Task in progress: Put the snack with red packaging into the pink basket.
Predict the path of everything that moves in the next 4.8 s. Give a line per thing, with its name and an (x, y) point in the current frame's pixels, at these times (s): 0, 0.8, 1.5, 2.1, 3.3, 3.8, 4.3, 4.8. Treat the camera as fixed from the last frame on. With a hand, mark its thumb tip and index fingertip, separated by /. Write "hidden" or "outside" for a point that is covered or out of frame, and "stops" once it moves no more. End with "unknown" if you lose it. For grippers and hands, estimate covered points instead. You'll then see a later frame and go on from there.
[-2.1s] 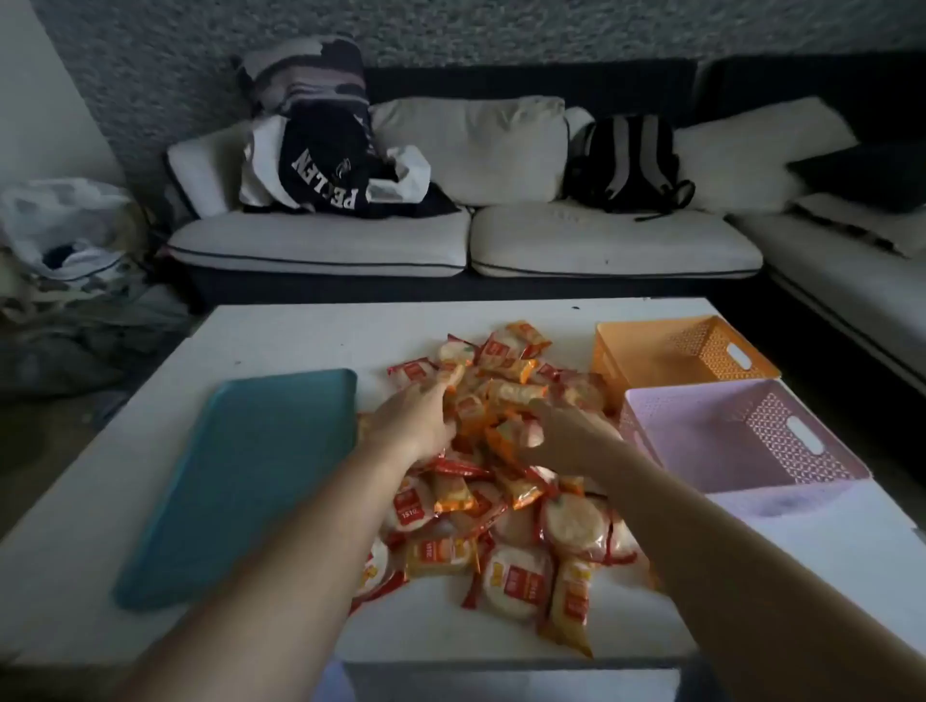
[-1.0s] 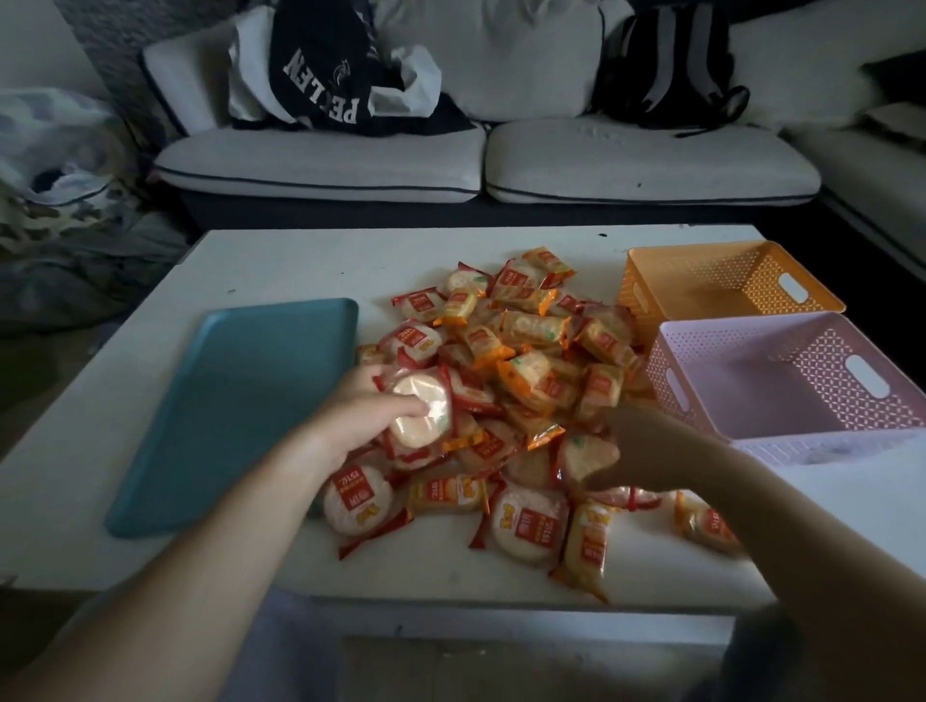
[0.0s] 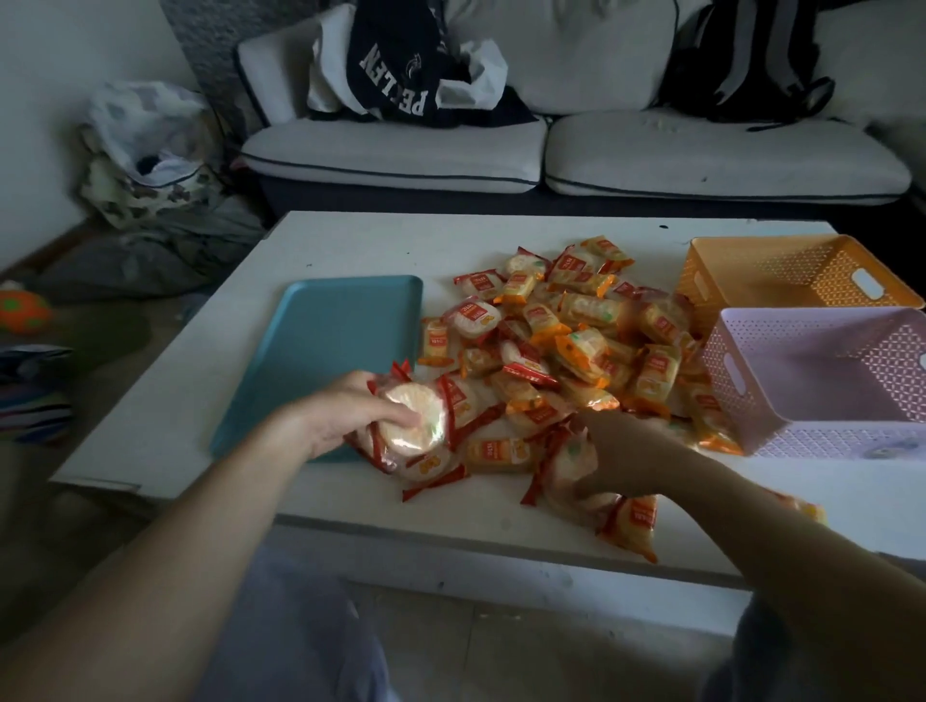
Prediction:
pink plastic basket: (825, 379) (825, 379) (825, 379) (825, 379) (851, 412) (864, 409) stops
bunch of red-wrapped round crackers: (411, 421) (423, 399) (714, 292) (821, 378) (768, 425) (753, 420) (750, 364) (735, 379)
red-wrapped round cracker packs: (569, 466) (580, 402) (770, 278) hidden hidden hidden hidden hidden
left hand: (420, 436)/(413, 411) (439, 412)/(430, 383) (727, 305)/(733, 297) (777, 395)/(776, 369) (727, 367)/(718, 338) (725, 367)/(718, 341) (752, 378)/(771, 327) (750, 380)/(744, 361)
right hand: (564, 494)/(569, 420) (558, 404)/(564, 396) (736, 271)/(722, 282) (890, 362)/(878, 383) (760, 390)/(766, 357) (758, 425)/(758, 407) (763, 355)/(747, 339) (795, 424)/(780, 404)

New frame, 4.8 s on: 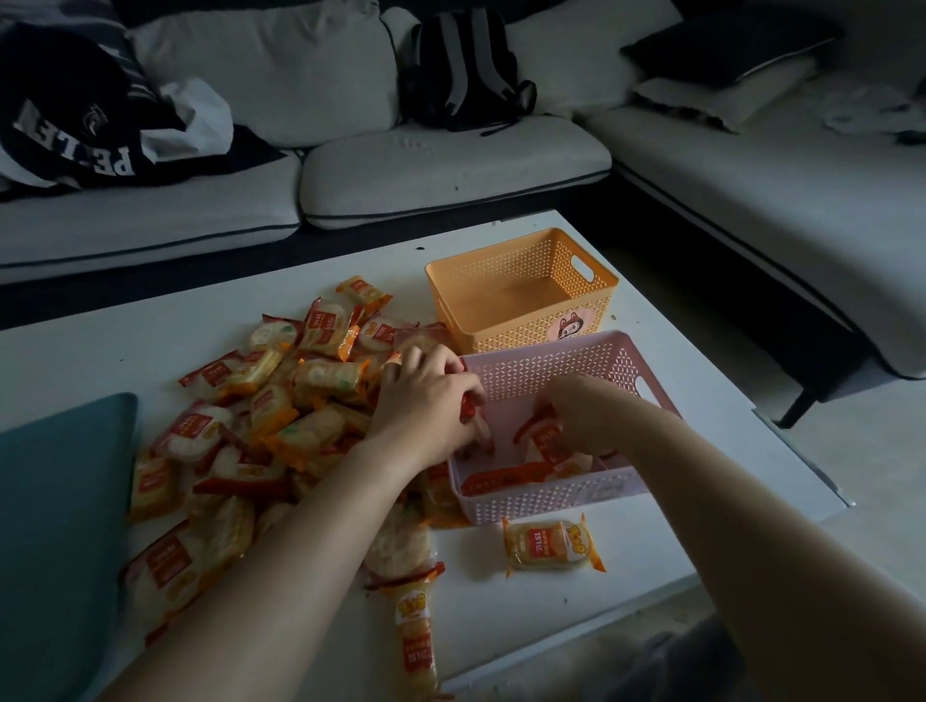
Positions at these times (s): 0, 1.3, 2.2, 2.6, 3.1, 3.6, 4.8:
bunch of red-wrapped round crackers: (475, 420) (493, 416) (505, 413) (506, 412) (513, 410) (498, 401) (535, 409)
left hand: (491, 415)/(485, 392) (506, 421)/(491, 377) (517, 412)/(513, 385) (528, 419)/(508, 381) (529, 415)/(519, 362) (514, 470)/(520, 447) (558, 433)/(555, 371)
right hand: (550, 436)/(536, 417) (552, 357)/(565, 392) (548, 414)/(566, 416) (565, 367)/(559, 373) (531, 389)/(537, 362) (556, 388)/(536, 383) (559, 400)/(542, 406)

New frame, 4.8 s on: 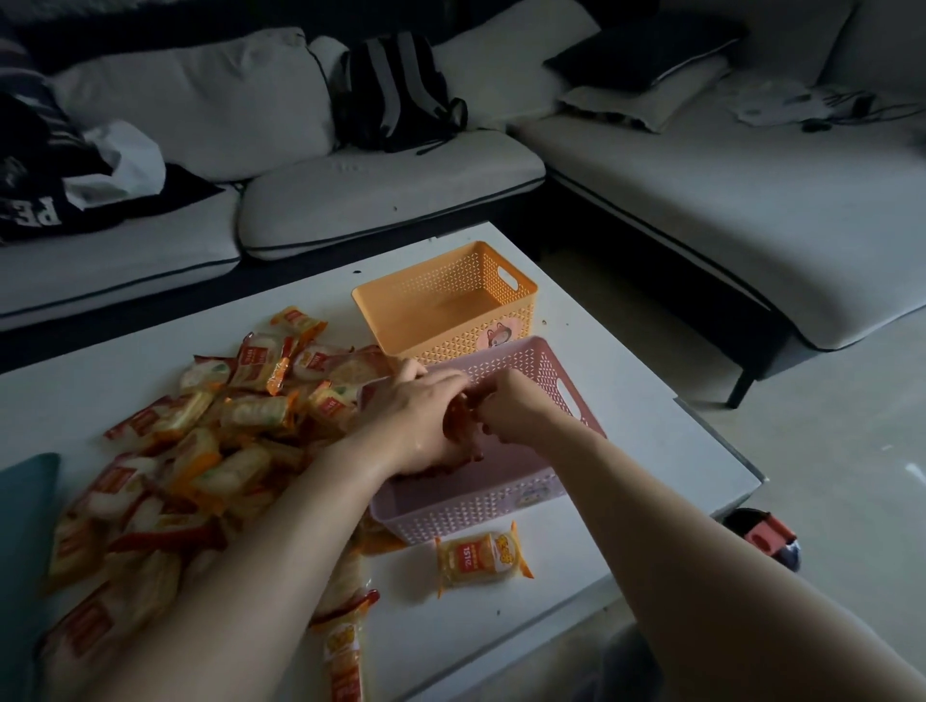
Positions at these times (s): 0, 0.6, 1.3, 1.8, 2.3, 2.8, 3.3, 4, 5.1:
bunch of red-wrapped round crackers: (460, 423) (440, 425) (431, 425) stops
stack of red-wrapped round crackers: hidden hidden (232, 569) (232, 569) (234, 549) (170, 528) (151, 538) (134, 619) (36, 560)
red-wrapped round cracker pack: (344, 586) (344, 586) (329, 579) (322, 545) (301, 507) (299, 545) (138, 533) hidden hidden
left hand: (480, 444)/(476, 383) (414, 424)/(412, 392) (128, 650)/(103, 629) (162, 656)/(146, 613) (227, 595)/(184, 552) (118, 524)/(127, 530) (93, 563)/(109, 546) (86, 684)/(95, 620) outside/(1, 557)
right hand: (483, 411)/(468, 419) (492, 393)/(494, 411) (270, 590)/(295, 559) (276, 601)/(290, 501) (259, 478)/(274, 521) (247, 541)/(270, 539) (133, 545)/(167, 531) (215, 605)/(228, 523) outside

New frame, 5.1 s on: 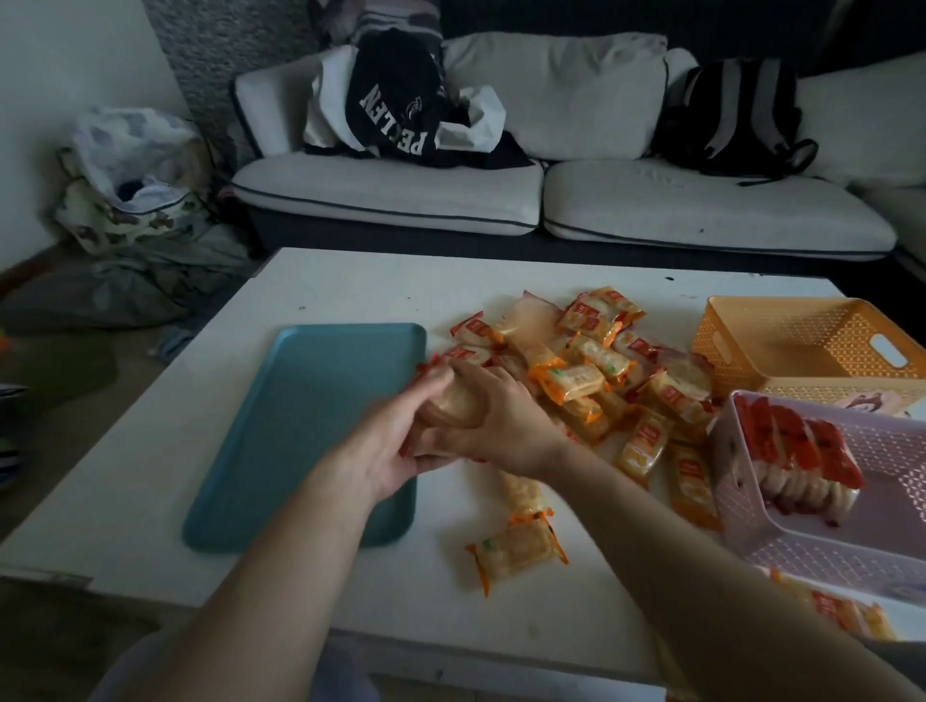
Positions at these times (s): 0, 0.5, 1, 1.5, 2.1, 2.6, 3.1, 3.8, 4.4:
stack of red-wrapped round crackers: (451, 401) (448, 366) (530, 361) outside (915, 429) outside outside outside outside
red-wrapped round cracker pack: hidden hidden (633, 356) outside outside outside outside hidden hidden
left hand: (452, 368)/(461, 390) (448, 343)/(438, 352) (538, 340)/(520, 333) outside/(891, 394) (861, 422)/(819, 389) (909, 410)/(875, 404) (913, 454)/(918, 411) (903, 487)/outside (906, 488)/(895, 448)
right hand: (425, 430)/(448, 361) (503, 391)/(507, 368) (657, 335)/(657, 333) outside outside/(925, 444) outside/(902, 416) (917, 451)/outside outside outside

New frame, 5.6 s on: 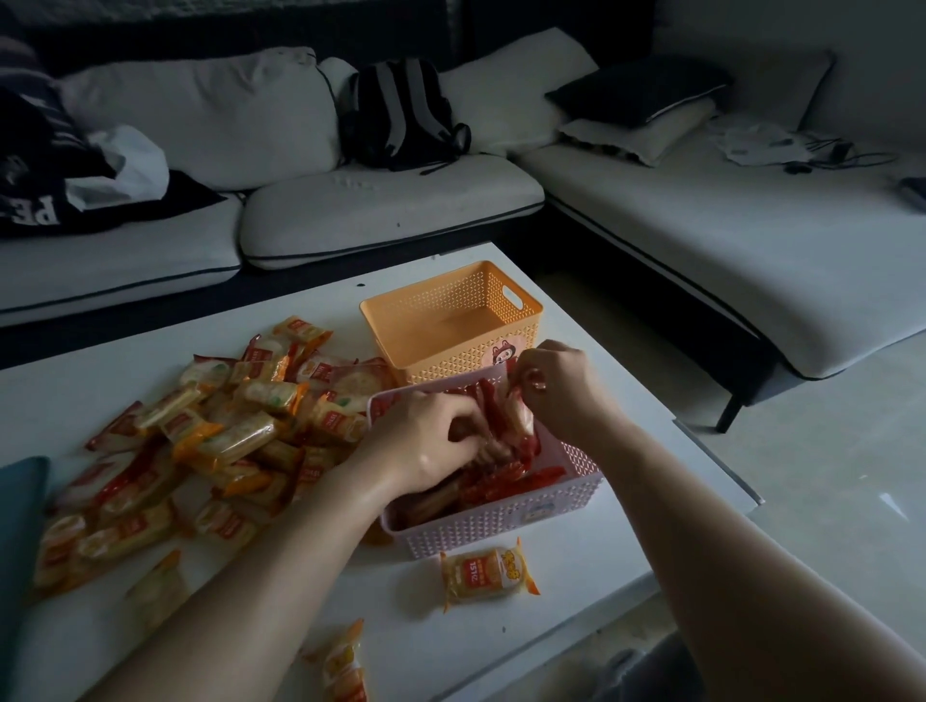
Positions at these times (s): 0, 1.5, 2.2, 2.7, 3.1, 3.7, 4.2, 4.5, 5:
stack of red-wrapped round crackers: (503, 427) (534, 416) (505, 418) stops
left hand: (486, 435)/(488, 435) (532, 427)/(523, 395) (492, 437)/(477, 432) (418, 440)/(413, 438) (378, 438)/(384, 418) (424, 432)/(418, 424) (384, 451)/(378, 447) (392, 471)/(389, 468) (309, 490)/(311, 490)
right hand: (529, 387)/(515, 385) (549, 364)/(568, 373) (561, 360)/(552, 374) (502, 433)/(489, 437) (507, 495)/(482, 481) (482, 379)/(479, 387) (447, 395)/(451, 406) (421, 432)/(428, 455) (391, 431)/(392, 443)

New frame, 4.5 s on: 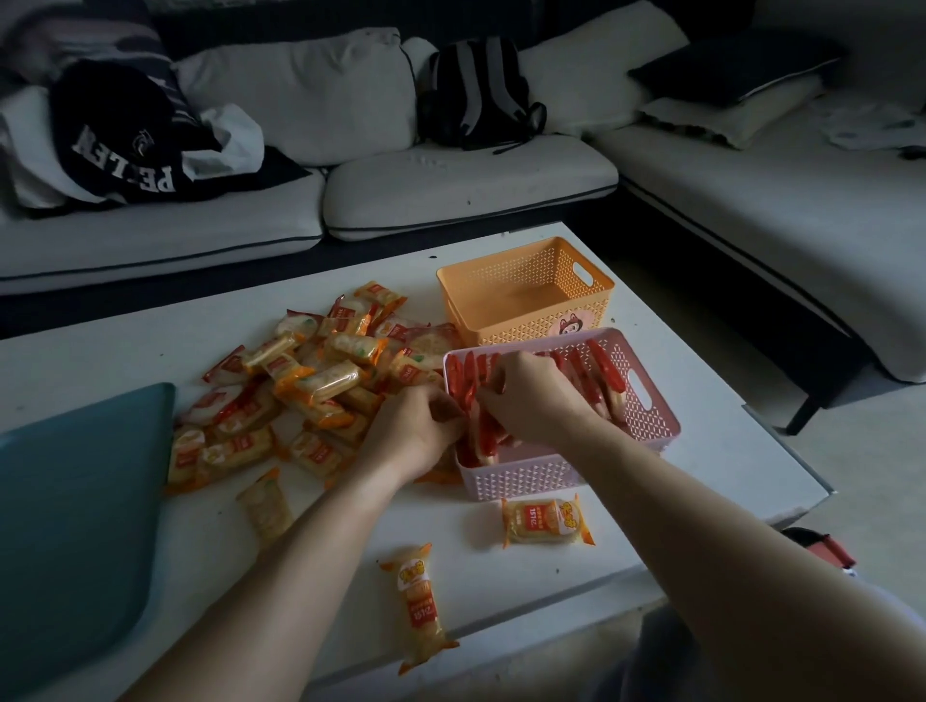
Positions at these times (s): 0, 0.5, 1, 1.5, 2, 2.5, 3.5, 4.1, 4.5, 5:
bunch of red-wrapped rice crackers: hidden (213, 405) (213, 405) (213, 405) (218, 394) (230, 397) (152, 359) (226, 348) (168, 321) (270, 315)
red-wrapped round cracker pack: hidden (300, 325) (300, 325) (300, 325) (300, 325) (300, 325) (300, 325) (276, 323) (278, 300) (328, 313)
orange-wrapped long snack: (418, 606) (418, 606) (429, 602) (361, 522) (371, 523) stops
orange-wrapped long snack: hidden hidden (281, 586) (253, 550) (262, 554) stops
left hand: (465, 418)/(463, 414) (393, 424)/(396, 424) (300, 593)/(295, 525) (256, 501)/(244, 471) (245, 418)/(220, 386) (251, 414)/(226, 383) (163, 350)/(158, 353) (230, 341)/(228, 349) (178, 321)/(158, 307) (266, 309)/(287, 311)
right hand: (494, 385)/(499, 406) (468, 380)/(469, 390) (374, 590)/(405, 526) (306, 476)/(324, 458) (306, 365)/(308, 380) (295, 370)/(317, 324) (284, 296)/(286, 290) (256, 330)/(267, 337) (254, 282)/(271, 294) (392, 296)/(373, 295)

